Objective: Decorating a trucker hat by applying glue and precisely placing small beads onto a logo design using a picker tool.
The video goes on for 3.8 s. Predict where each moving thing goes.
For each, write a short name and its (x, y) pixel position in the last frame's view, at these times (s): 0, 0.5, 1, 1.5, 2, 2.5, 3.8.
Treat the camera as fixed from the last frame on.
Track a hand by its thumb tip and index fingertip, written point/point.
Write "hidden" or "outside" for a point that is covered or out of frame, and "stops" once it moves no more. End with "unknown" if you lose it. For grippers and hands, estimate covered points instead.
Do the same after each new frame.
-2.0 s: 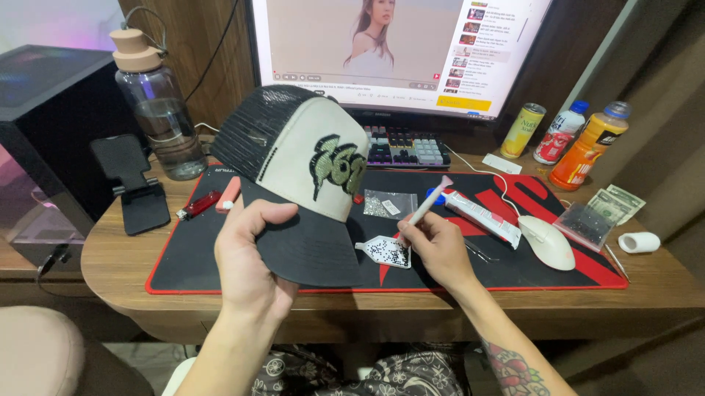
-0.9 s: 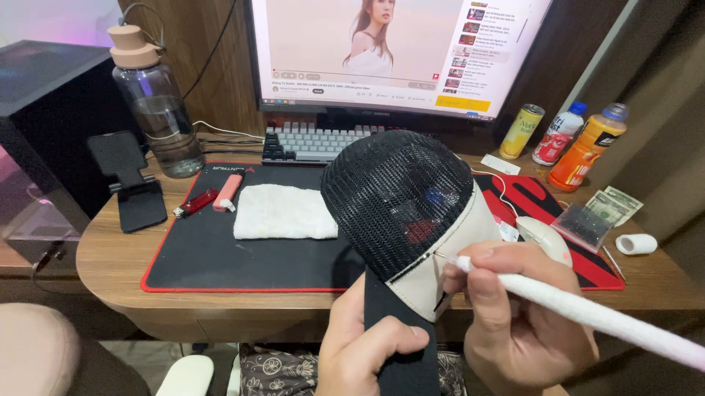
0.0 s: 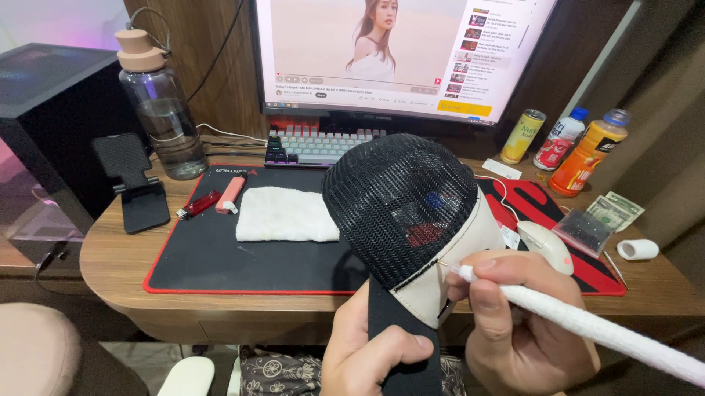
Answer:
black and white trucker hat: (410, 244) (410, 245) (410, 246) (409, 248) (410, 265) (414, 280) (381, 251)
white bead picker pen with pink end: (578, 320) (580, 323) (578, 321) (592, 287) (598, 242) (614, 263) (580, 183)
left hand: (427, 346)/(431, 271) (427, 348)/(444, 272) (426, 348)/(431, 273) (416, 338)/(418, 278) (397, 308)/(401, 283) (376, 296)/(384, 277) (306, 266)/(342, 257)
right hand: (488, 276)/(491, 271) (483, 276)/(487, 271) (480, 273)/(484, 268) (515, 268)/(514, 257) (535, 234)/(520, 235) (572, 250)/(554, 249) (560, 171)/(543, 175)

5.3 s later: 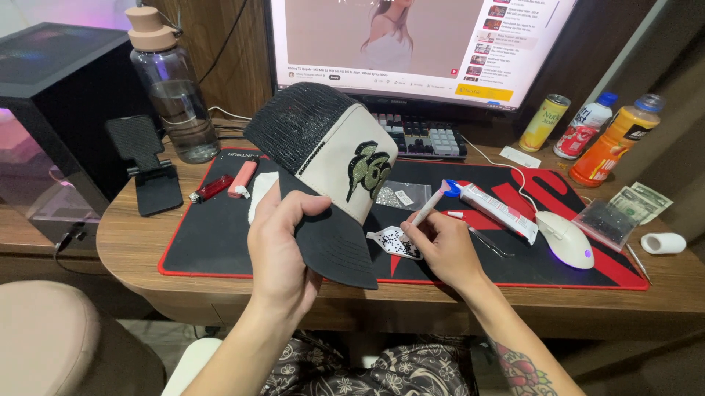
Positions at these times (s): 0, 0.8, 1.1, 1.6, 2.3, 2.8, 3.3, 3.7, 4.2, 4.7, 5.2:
black and white trucker hat: (325, 176) (355, 195) (419, 241) (421, 236) (422, 238) (422, 238) (421, 238) (421, 237) (424, 250) (416, 251) (291, 176)
white bead picker pen with pink end: (426, 207) (555, 188) (610, 243) (608, 261) (604, 271) (602, 271) (599, 270) (596, 269) (618, 217) (589, 199) (444, 200)
left hand: (316, 204)/(312, 188) (355, 227)/(356, 208) (418, 289)/(422, 272) (428, 300)/(445, 260) (434, 302)/(454, 254) (435, 302)/(453, 252) (432, 301)/(450, 257) (432, 301)/(450, 251) (415, 292)/(420, 271) (398, 265)/(402, 257) (262, 195)/(265, 188)
right hand: (405, 228)/(406, 230) (502, 184)/(497, 185) (519, 219)/(520, 219) (508, 228)/(507, 229) (503, 236)/(503, 234) (502, 237)/(502, 235) (500, 238)/(500, 234) (497, 237)/(498, 231) (557, 206)/(542, 212) (567, 191)/(542, 197) (417, 212)/(415, 214)

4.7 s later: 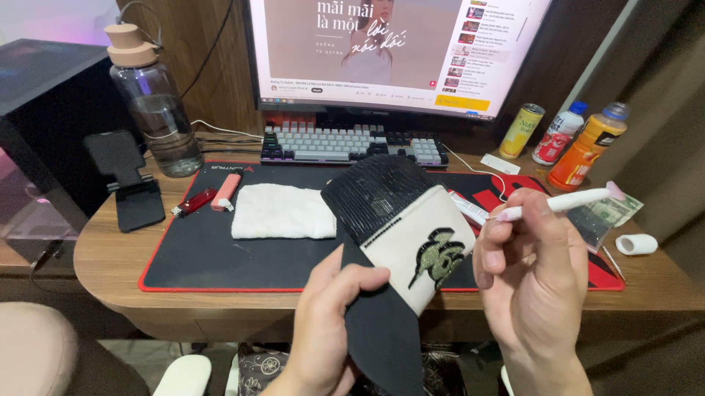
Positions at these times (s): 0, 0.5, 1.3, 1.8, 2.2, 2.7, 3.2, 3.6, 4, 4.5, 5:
black and white trucker hat: (397, 259) (272, 188) (287, 191) (291, 194) (293, 195) (297, 195) (297, 196) (298, 198) (301, 198) (305, 199) (392, 249)
white bead picker pen with pink end: (556, 204) (427, 208) (409, 218) (408, 218) (409, 218) (413, 221) (414, 221) (416, 223) (418, 223) (431, 216) (569, 289)
left hand: (380, 273)/(383, 265) (243, 207)/(246, 201) (261, 210)/(256, 208) (266, 212)/(257, 227) (267, 214)/(256, 226) (271, 216)/(257, 231) (272, 215)/(258, 233) (271, 216)/(260, 233) (273, 215)/(262, 233) (281, 217)/(265, 231) (387, 295)/(395, 267)
right hand: (536, 196)/(514, 203) (401, 220)/(399, 222) (387, 238)/(387, 242) (386, 237)/(387, 245) (386, 239)/(389, 249) (389, 240)/(390, 250) (390, 240)/(390, 248) (392, 243)/(391, 251) (392, 245)/(392, 250) (402, 230)/(399, 234) (488, 255)/(491, 245)

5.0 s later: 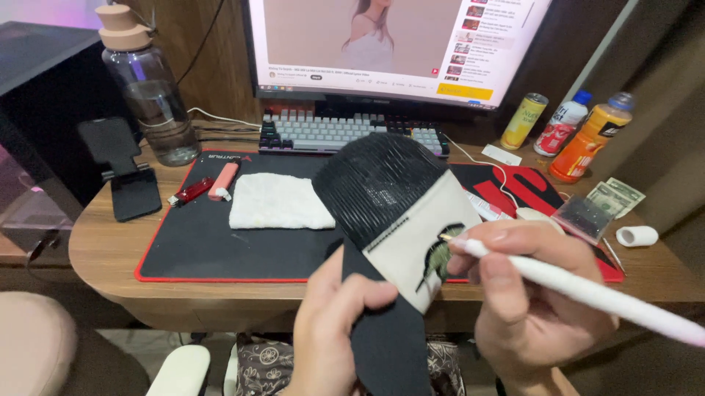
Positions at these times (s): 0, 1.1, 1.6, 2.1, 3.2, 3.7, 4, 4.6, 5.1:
black and white trucker hat: (394, 244) (398, 242) (396, 243) (395, 244) (393, 246) (269, 183) (270, 184) (281, 187) (290, 192)
white bead picker pen with pink end: (578, 288) (571, 301) (570, 301) (571, 302) (597, 198) (430, 208) (417, 214) stops
left hand: (388, 291)/(397, 263) (412, 317)/(435, 263) (416, 317)/(439, 251) (415, 318)/(438, 251) (362, 261)/(370, 241) (224, 193)/(230, 182) (234, 193)/(235, 188) (242, 196)/(244, 189) (252, 199)/(252, 198)
right hand: (494, 252)/(497, 241) (482, 255)/(484, 245) (481, 253)/(483, 246) (478, 251)/(481, 247) (558, 181)/(540, 188) (403, 219)/(401, 224) (390, 232)/(389, 238) stops

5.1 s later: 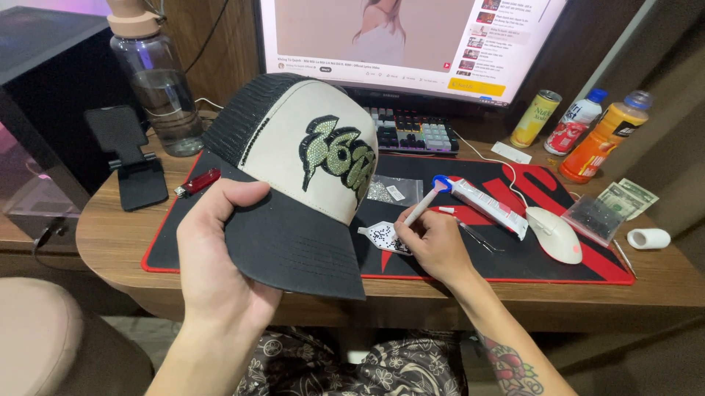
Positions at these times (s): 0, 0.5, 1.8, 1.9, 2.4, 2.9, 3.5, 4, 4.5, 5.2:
black and white trucker hat: (297, 181) (304, 185) (409, 238) (408, 238) (408, 238) (409, 240) (413, 249) (359, 210) (308, 157) (342, 165)
white bead picker pen with pink end: (422, 206) (465, 195) (597, 282) (597, 283) (594, 283) (594, 282) (618, 203) (478, 192) (455, 199) (448, 199)
left hand: (259, 188)/(259, 187) (272, 196)/(274, 204) (425, 316)/(448, 271) (425, 316)/(450, 264) (423, 316)/(448, 260) (423, 315)/(446, 263) (387, 269)/(387, 261) (327, 213)/(325, 222) (321, 195)/(315, 170) (297, 183)/(302, 173)
right hand: (397, 225)/(397, 232) (431, 203)/(428, 205) (514, 243)/(512, 242) (512, 241)/(511, 242) (507, 240)/(507, 243) (503, 241)/(503, 243) (568, 188)/(561, 193) (446, 189)/(443, 192) (422, 201)/(419, 206) (416, 206)/(414, 211)

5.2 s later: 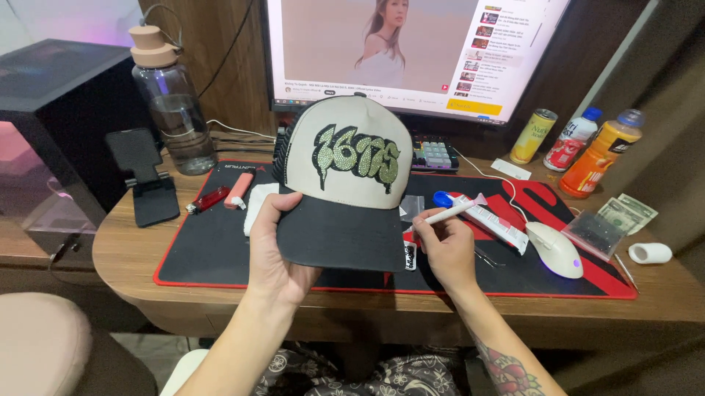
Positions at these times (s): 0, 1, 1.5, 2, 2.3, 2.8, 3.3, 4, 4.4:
black and white trucker hat: (344, 181) (315, 175) (312, 181) (315, 186) (317, 188) (318, 189) (344, 203) (416, 247) (416, 247)
white bead picker pen with pink end: (447, 213) (441, 214) (430, 216) (426, 218) (426, 217) (427, 217) (515, 202) (588, 295) (589, 295)
left hand: (302, 198)/(306, 189) (286, 192)/(290, 178) (276, 198)/(279, 181) (283, 201)/(283, 185) (285, 202)/(282, 185) (287, 203)/(281, 190) (318, 221)/(320, 208) (420, 328)/(436, 293) (421, 328)/(435, 299)
right hand: (416, 220)/(415, 225) (410, 223)/(409, 227) (406, 232)/(406, 237) (406, 233)/(407, 238) (405, 234)/(406, 238) (407, 236)/(407, 240) (474, 195)/(468, 201) (519, 258)/(517, 260) (514, 255)/(515, 259)

